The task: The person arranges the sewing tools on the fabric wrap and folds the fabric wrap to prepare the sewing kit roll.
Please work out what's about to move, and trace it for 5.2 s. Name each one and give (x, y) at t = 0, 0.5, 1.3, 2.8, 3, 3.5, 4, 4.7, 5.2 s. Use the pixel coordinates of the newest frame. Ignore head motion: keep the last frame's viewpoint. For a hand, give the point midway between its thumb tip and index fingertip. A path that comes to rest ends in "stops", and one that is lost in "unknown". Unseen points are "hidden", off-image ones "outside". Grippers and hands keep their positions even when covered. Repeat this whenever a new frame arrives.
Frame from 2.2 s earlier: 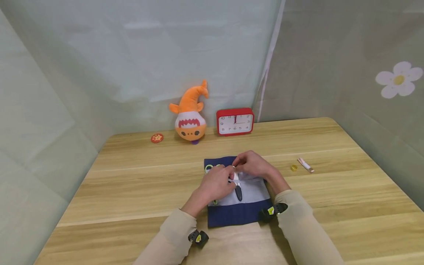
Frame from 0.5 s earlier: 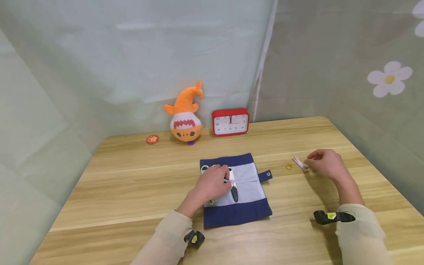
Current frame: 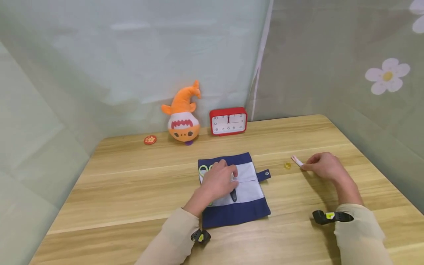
small pink and white needle case: (298, 162) (298, 162) (263, 150) (242, 170) (241, 171) (240, 172) (239, 174) (239, 177) (239, 180)
right hand: (299, 167) (298, 166) (264, 152) (236, 162) (234, 163) (232, 163) (229, 166) (229, 167) (230, 171)

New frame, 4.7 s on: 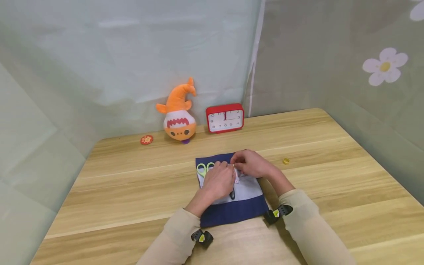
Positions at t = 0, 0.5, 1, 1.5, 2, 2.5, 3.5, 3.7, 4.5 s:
small pink and white needle case: (237, 174) (237, 177) (237, 179) (237, 179) (237, 180) (238, 184) hidden hidden hidden
gold ring thimble: (286, 160) (286, 160) (286, 160) (286, 160) (286, 160) (286, 160) (285, 160) (283, 157) (252, 164)
left hand: (227, 174) (227, 173) (227, 173) (227, 180) (227, 180) (230, 180) (238, 178) stops
right hand: (227, 165) (227, 169) (228, 170) (229, 171) (229, 170) (272, 151) (277, 161) (275, 157) (244, 167)

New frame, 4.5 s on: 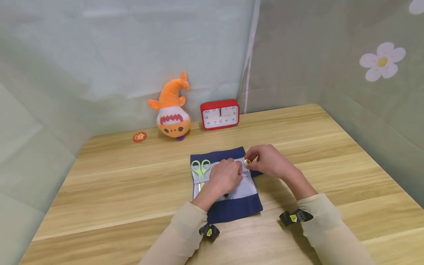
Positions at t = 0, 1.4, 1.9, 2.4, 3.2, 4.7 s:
gold ring thimble: (247, 162) (245, 169) (245, 168) (244, 170) stops
right hand: (239, 165) (237, 169) (238, 169) (238, 168) (237, 171) (236, 176)

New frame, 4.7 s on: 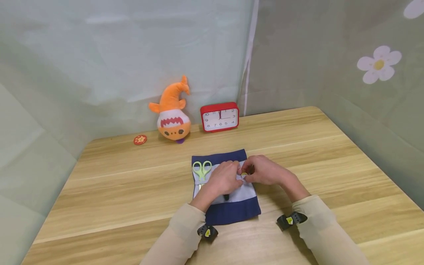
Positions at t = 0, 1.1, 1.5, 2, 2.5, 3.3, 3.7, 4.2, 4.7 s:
left hand: (233, 180) (233, 179) (232, 179) (232, 180) (232, 181) (232, 181) (232, 181) (233, 175) (195, 154)
right hand: (236, 177) (238, 178) (238, 179) (239, 180) (239, 180) (239, 180) (239, 171) (243, 172) (246, 203)

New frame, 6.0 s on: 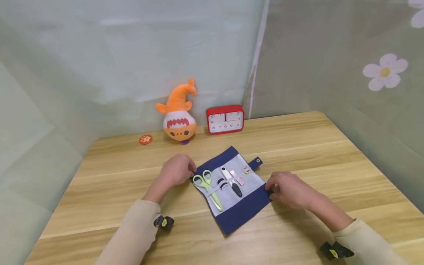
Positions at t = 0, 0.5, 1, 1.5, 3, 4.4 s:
navy fabric wrap with light blue lining: (231, 189) (231, 186) (232, 182) (236, 181) (237, 180) (235, 176)
small pink and white needle case: (237, 177) (235, 174) (233, 172) stops
gold ring thimble: (246, 170) (240, 164) (234, 161) (230, 159) stops
left hand: (186, 174) (183, 186) (190, 189) (198, 192) (200, 192) (195, 203)
right hand: (261, 196) (264, 180) (257, 171) (253, 162) (253, 159) (262, 190)

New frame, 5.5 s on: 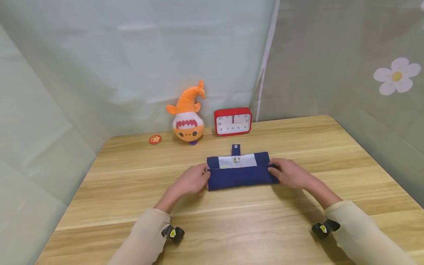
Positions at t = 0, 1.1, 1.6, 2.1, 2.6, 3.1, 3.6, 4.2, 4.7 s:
navy fabric wrap with light blue lining: (240, 171) (241, 171) (241, 171) (241, 171) (241, 171) (241, 171) (241, 168) (241, 164) (239, 162)
left hand: (202, 176) (201, 176) (210, 171) (211, 173) (211, 174) (215, 181) (214, 174) (213, 168) (210, 159)
right hand: (262, 171) (261, 168) (259, 170) (258, 171) (259, 177) (262, 178) (261, 170) (258, 164) (256, 158)

